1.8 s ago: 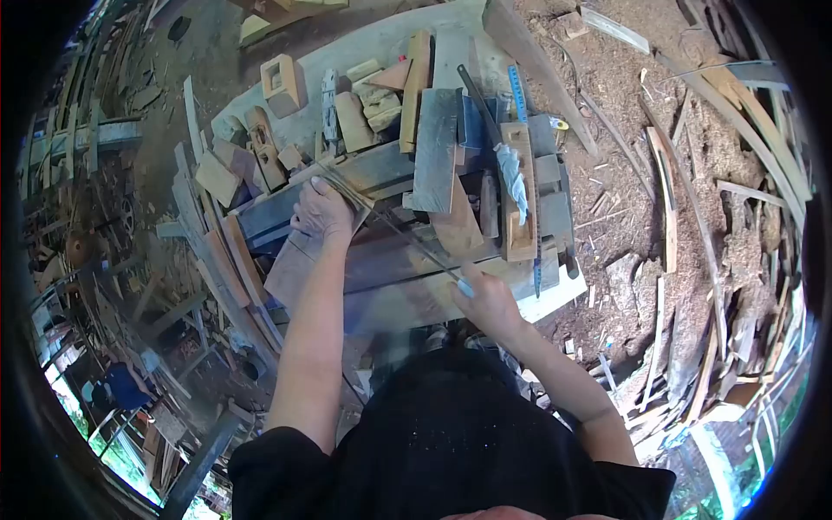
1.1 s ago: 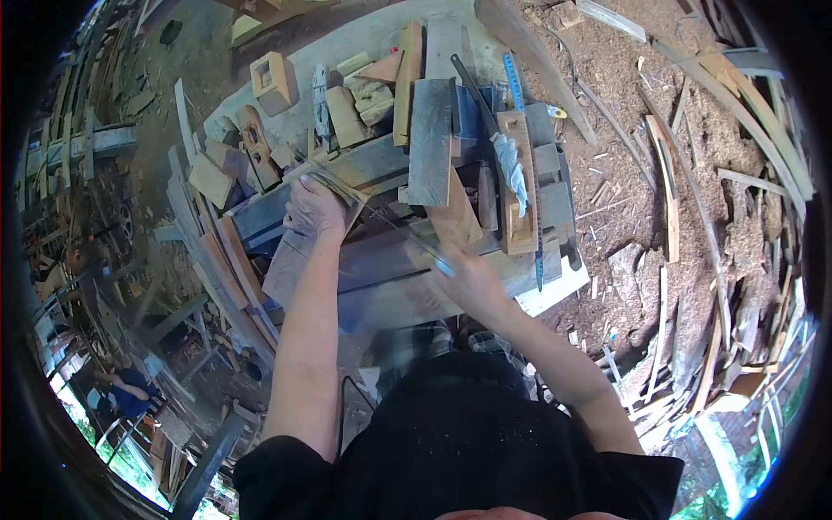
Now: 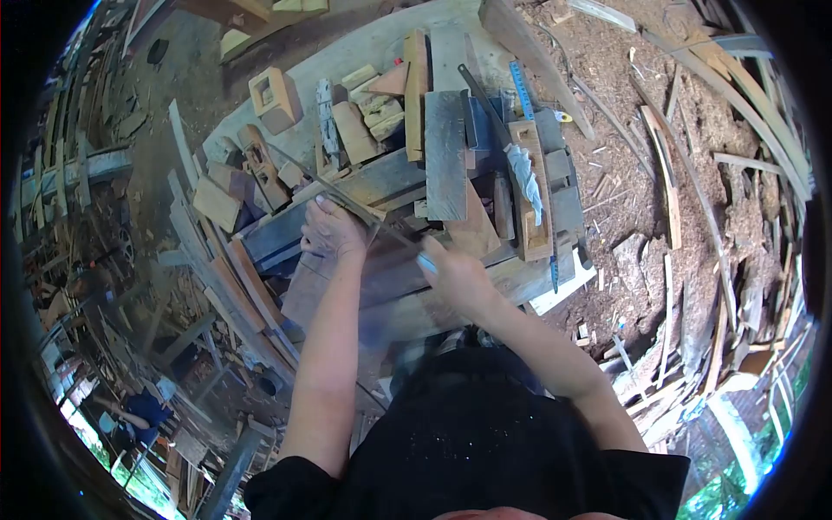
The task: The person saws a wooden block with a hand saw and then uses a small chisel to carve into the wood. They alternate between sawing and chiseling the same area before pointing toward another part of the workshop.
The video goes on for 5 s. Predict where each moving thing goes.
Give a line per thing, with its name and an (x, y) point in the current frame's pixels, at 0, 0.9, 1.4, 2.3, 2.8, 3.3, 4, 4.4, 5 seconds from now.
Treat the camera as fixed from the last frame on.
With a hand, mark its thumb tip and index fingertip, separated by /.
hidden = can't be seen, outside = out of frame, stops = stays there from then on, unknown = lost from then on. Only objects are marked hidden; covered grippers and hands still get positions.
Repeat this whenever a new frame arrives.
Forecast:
hand saw with dark curved handle: (372, 218) (412, 245) (385, 228) (363, 215) (375, 223) (411, 249) (380, 226) (374, 223) (402, 238)
right hand: (423, 266)/(430, 246) (461, 288)/(464, 270) (449, 270)/(449, 261) (413, 252)/(411, 235) (433, 271)/(436, 252) (463, 291)/(464, 272) (437, 275)/(440, 256) (432, 269)/(432, 246) (462, 288)/(459, 269)

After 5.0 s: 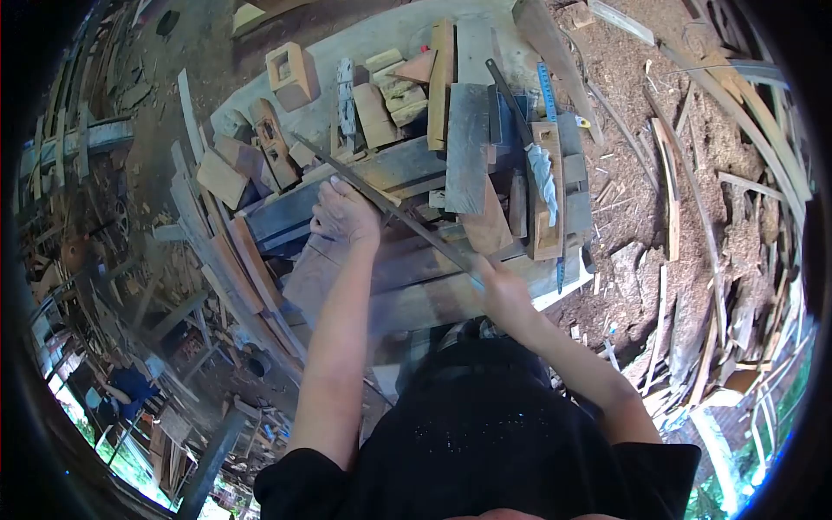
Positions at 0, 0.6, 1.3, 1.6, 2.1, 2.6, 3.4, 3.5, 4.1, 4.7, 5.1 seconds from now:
hand saw with dark curved handle: (417, 227) (389, 207) (472, 257) (486, 214) (467, 132) stops
small blade tool with cloth-wrapped handle: (529, 143) (529, 143) (529, 143) (529, 143) (529, 143) (529, 143) (416, 212) (411, 214) (419, 223) (403, 215) (403, 218)
left hand: (336, 180)/(336, 187) (335, 181)/(334, 189) (335, 181)/(336, 186) (380, 186)/(353, 171) (355, 181)/(346, 179) (350, 180)/(343, 182) stops
right hand: (474, 283)/(474, 263) (444, 258)/(446, 235) (522, 321)/(535, 314) (523, 299)/(538, 295) (481, 215)/(504, 200) (526, 189)/(553, 172) (433, 228)/(438, 223) (426, 228)/(434, 224) (426, 233)/(435, 233) (418, 229)/(429, 229) (415, 229)/(425, 225)

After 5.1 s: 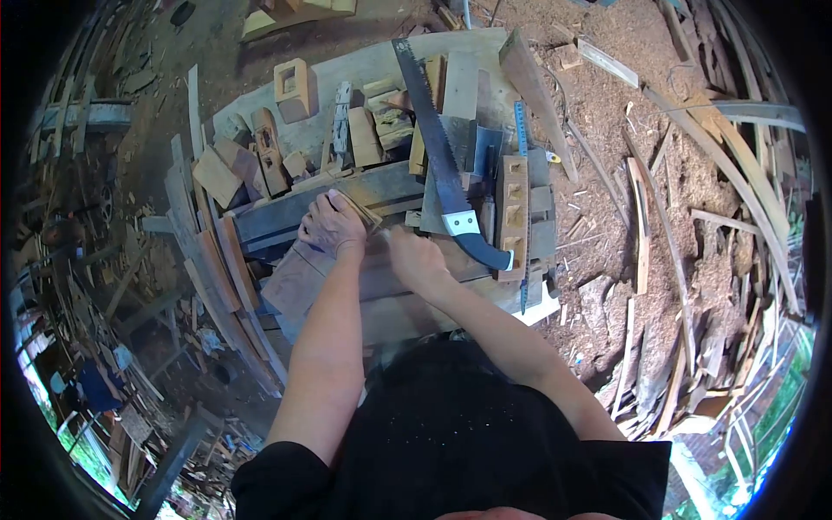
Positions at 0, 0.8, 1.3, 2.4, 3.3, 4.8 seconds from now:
small blade tool with cloth-wrapped handle: (381, 231) (396, 245) (394, 243) (375, 227) (368, 220) (383, 234)
right hand: (391, 242)/(400, 239) (413, 264)/(415, 261) (407, 258)/(411, 257) (393, 244)/(398, 238) (391, 238)/(392, 235) (400, 242)/(402, 242)

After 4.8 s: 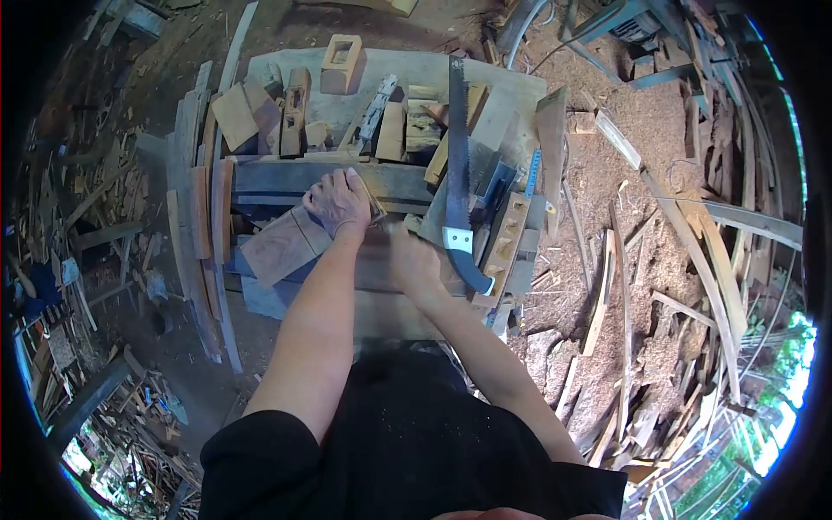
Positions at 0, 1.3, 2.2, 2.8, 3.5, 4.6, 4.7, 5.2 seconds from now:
small blade tool with cloth-wrapped handle: (387, 226) (387, 219) (383, 215) (507, 247) (502, 229) stops
right hand: (400, 239)/(402, 239) (399, 245)/(403, 242) (395, 237)/(396, 230) (499, 263)/(506, 261) (618, 410)/(584, 397) unknown

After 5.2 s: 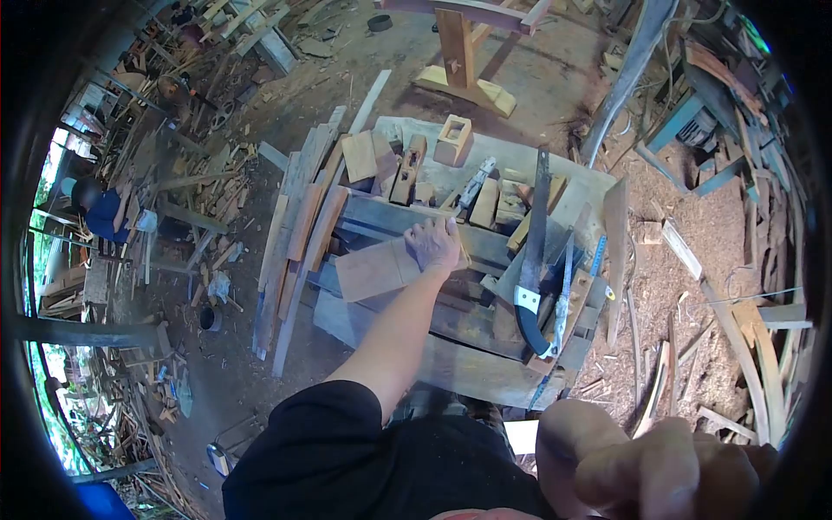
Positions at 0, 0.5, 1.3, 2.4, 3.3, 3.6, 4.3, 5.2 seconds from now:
hand saw with dark curved handle: (534, 250) (534, 250) (534, 250) (534, 250) (484, 275) (480, 277) (481, 283) (473, 262)

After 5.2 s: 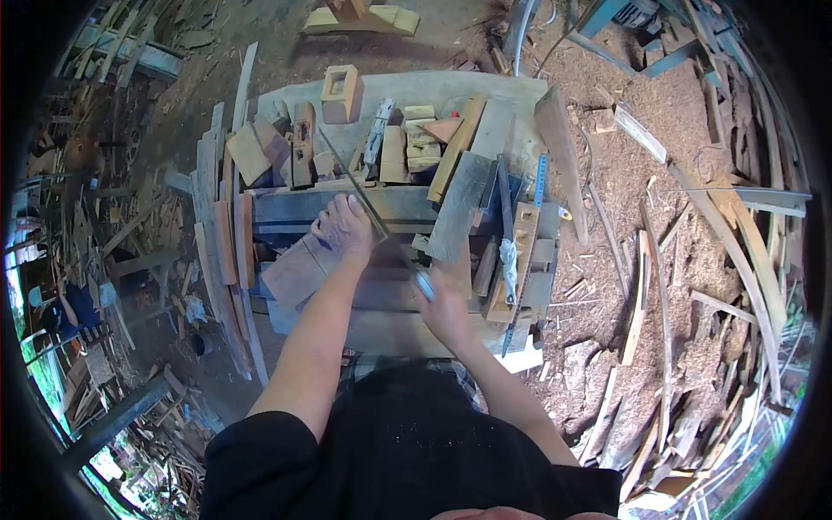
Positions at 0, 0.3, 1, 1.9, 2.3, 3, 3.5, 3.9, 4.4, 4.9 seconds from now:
hand saw with dark curved handle: (389, 238) (408, 259) (386, 232) (390, 236) (384, 228) (398, 251) (380, 223) stops
right hand: (415, 290)/(429, 281) (426, 303)/(440, 291) (410, 282)/(424, 268) (420, 288)/(424, 279) (413, 282)/(422, 275) (428, 300)/(433, 291) (412, 275)/(416, 265) (415, 279)/(420, 269) (409, 266)/(411, 257) (403, 265)/(412, 253)

